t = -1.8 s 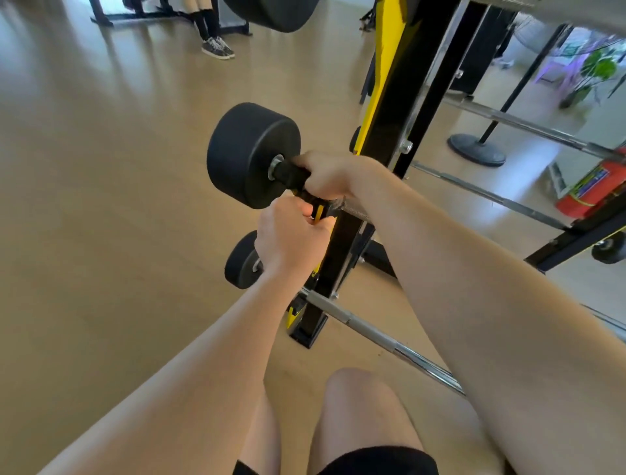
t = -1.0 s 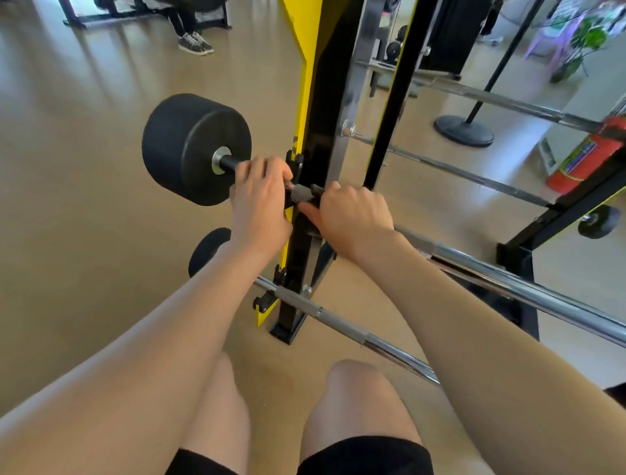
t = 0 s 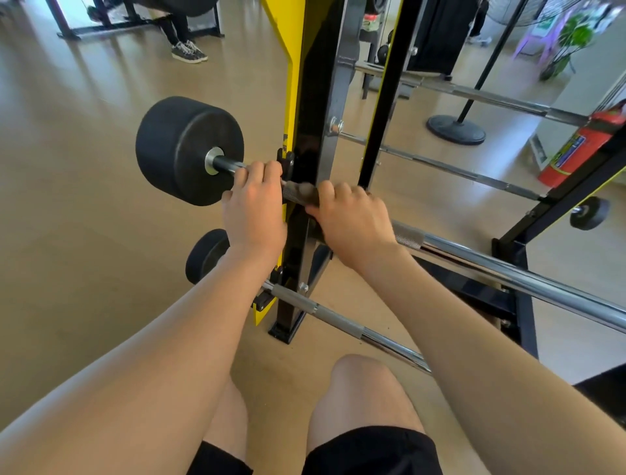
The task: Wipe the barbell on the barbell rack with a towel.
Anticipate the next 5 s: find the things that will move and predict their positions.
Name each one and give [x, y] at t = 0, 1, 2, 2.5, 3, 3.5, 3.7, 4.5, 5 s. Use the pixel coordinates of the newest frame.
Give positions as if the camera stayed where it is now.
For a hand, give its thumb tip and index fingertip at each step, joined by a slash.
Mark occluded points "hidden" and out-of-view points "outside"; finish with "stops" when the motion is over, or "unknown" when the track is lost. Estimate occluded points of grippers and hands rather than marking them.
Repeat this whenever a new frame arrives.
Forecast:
dark gray and yellow towel: [304, 196] [391, 229] [349, 216] [363, 214] [381, 234] [493, 278] [404, 242] [392, 244] [364, 228]
left hand: [277, 205]/[274, 171] [312, 193]/[305, 183] [331, 221]/[341, 183] [329, 242]/[336, 202] [338, 238]/[340, 202] [331, 229]/[338, 202] [323, 232]/[340, 201] [318, 236]/[340, 206] [325, 235]/[335, 198]
right hand: [319, 210]/[328, 193] [399, 172]/[407, 191] [371, 223]/[374, 205] [380, 242]/[384, 218] [387, 242]/[401, 236] [505, 279]/[526, 275] [416, 250]/[428, 236] [361, 200]/[376, 227] [379, 243]/[380, 208]

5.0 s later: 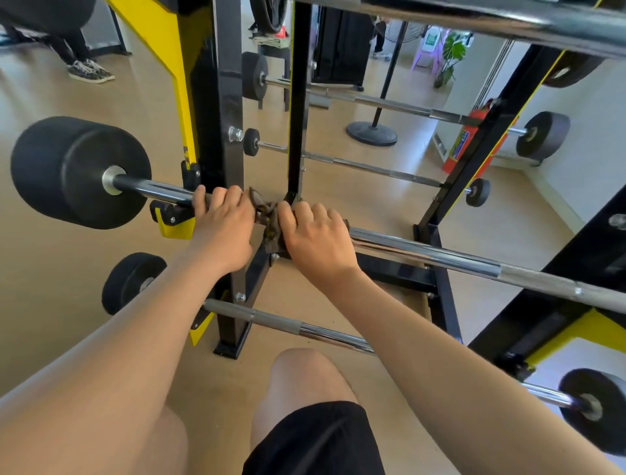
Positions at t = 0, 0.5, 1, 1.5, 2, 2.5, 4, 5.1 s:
dark gray and yellow towel: [277, 226] [302, 228] [261, 212] [250, 215] [274, 220] [207, 216] [522, 266] [498, 262]
left hand: [243, 239]/[247, 203] [237, 240]/[253, 210] [233, 238]/[244, 199] [242, 233]/[246, 193] [178, 215]/[164, 179] [181, 217]/[173, 193] [478, 281]/[475, 262] [482, 281]/[472, 262]
right hand: [293, 239]/[288, 206] [280, 212]/[287, 222] [270, 224]/[278, 210] [265, 219]/[268, 209] [248, 193]/[259, 216] [204, 243]/[217, 189] [536, 268]/[541, 290] [507, 243]/[518, 269]

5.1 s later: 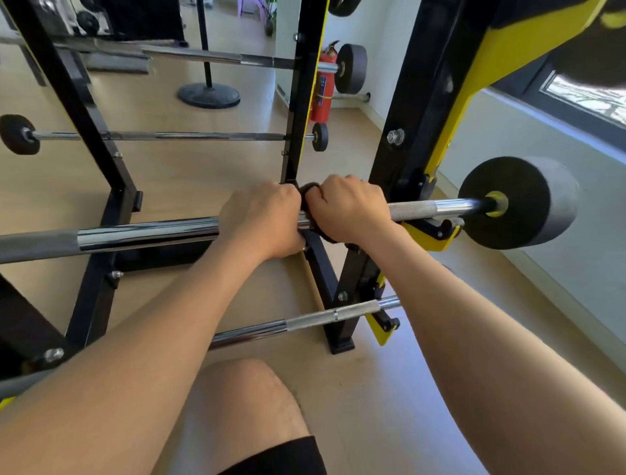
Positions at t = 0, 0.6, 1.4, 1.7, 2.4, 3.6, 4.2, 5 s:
dark gray and yellow towel: [312, 208] [353, 201] [361, 204] [379, 209] [248, 370] [159, 378] [139, 362] [137, 367]
left hand: [303, 233]/[285, 218] [291, 234]/[283, 226] [290, 222]/[282, 218] [292, 229]/[287, 214] [266, 266]/[291, 246] [167, 341]/[158, 326] [138, 338]/[131, 324] [77, 340]/[85, 324]
right hand: [314, 186]/[331, 209] [367, 181]/[379, 209] [381, 192]/[388, 204] [418, 202]/[380, 215] [223, 334]/[235, 320] [169, 337]/[176, 333] [172, 306]/[171, 310] [87, 381]/[90, 380]

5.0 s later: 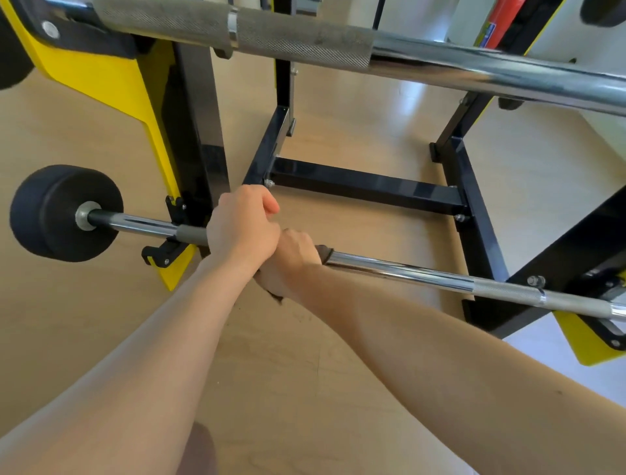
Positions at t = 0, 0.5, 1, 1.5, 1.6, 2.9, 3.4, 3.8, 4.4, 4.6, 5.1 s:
dark gray and yellow towel: [303, 262] [467, 294] [306, 283] [404, 289] [399, 294] [545, 298] [603, 299] [608, 285] [594, 299] outside outside
left hand: [264, 211]/[274, 198] [365, 229]/[375, 230] [300, 211]/[307, 207] [325, 245]/[320, 243] [334, 247]/[332, 244] [570, 249]/[542, 270] [536, 342]/[538, 285] [524, 339]/[536, 282] [523, 338]/[534, 282] [520, 336]/[536, 280] [517, 336]/[537, 284]
right hand: [259, 256]/[263, 256] [464, 295]/[482, 293] [305, 268]/[309, 256] [401, 279]/[418, 275] [391, 281]/[417, 282] [505, 313]/[499, 290] [605, 330]/outside [597, 310]/[616, 301] [620, 297]/[625, 299] outside [602, 304]/[621, 297]

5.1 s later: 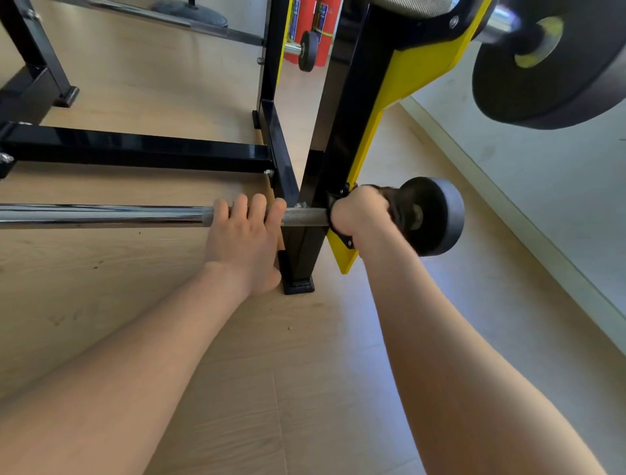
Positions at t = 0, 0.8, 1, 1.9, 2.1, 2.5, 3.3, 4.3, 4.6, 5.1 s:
dark gray and yellow towel: [381, 206] [42, 249] [56, 240] outside outside outside outside outside outside outside
left hand: [272, 261]/[275, 202] [24, 129]/[32, 142] outside outside outside outside outside outside outside outside
right hand: [343, 212]/[363, 205] [53, 236]/[58, 213] [6, 218]/[70, 227] outside outside outside outside outside outside outside

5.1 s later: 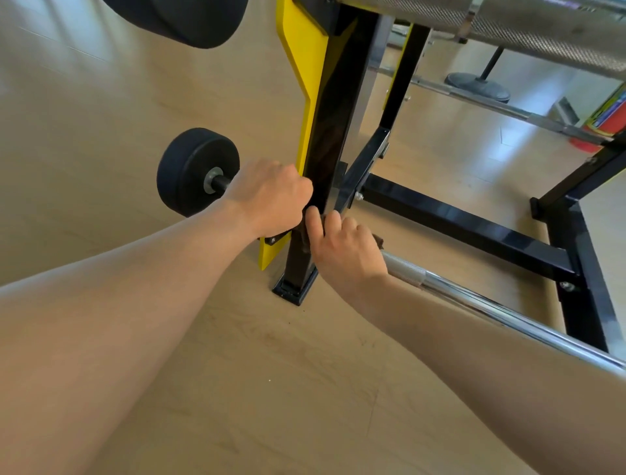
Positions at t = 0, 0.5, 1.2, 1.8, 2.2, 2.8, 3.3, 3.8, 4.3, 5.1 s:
dark gray and yellow towel: [311, 235] [313, 231] [315, 255] [337, 233] [362, 266] [353, 264] [358, 264] [378, 271] [363, 270] [387, 280]
left hand: [304, 186]/[291, 199] [307, 186]/[304, 192] [308, 196]/[311, 203] [322, 215]/[322, 220] [315, 227]/[323, 225] [323, 247]/[338, 233] [346, 252]/[354, 229] [351, 251]/[356, 229] [342, 255]/[356, 228] [352, 264]/[363, 247]
right hand: [320, 244]/[316, 208] [308, 233]/[313, 210] [310, 220]/[326, 226] [342, 260]/[345, 230] [336, 240]/[348, 255] [343, 245]/[356, 256] [370, 268]/[364, 235] [372, 226]/[376, 249] [344, 247]/[364, 258] [366, 274]/[374, 272]

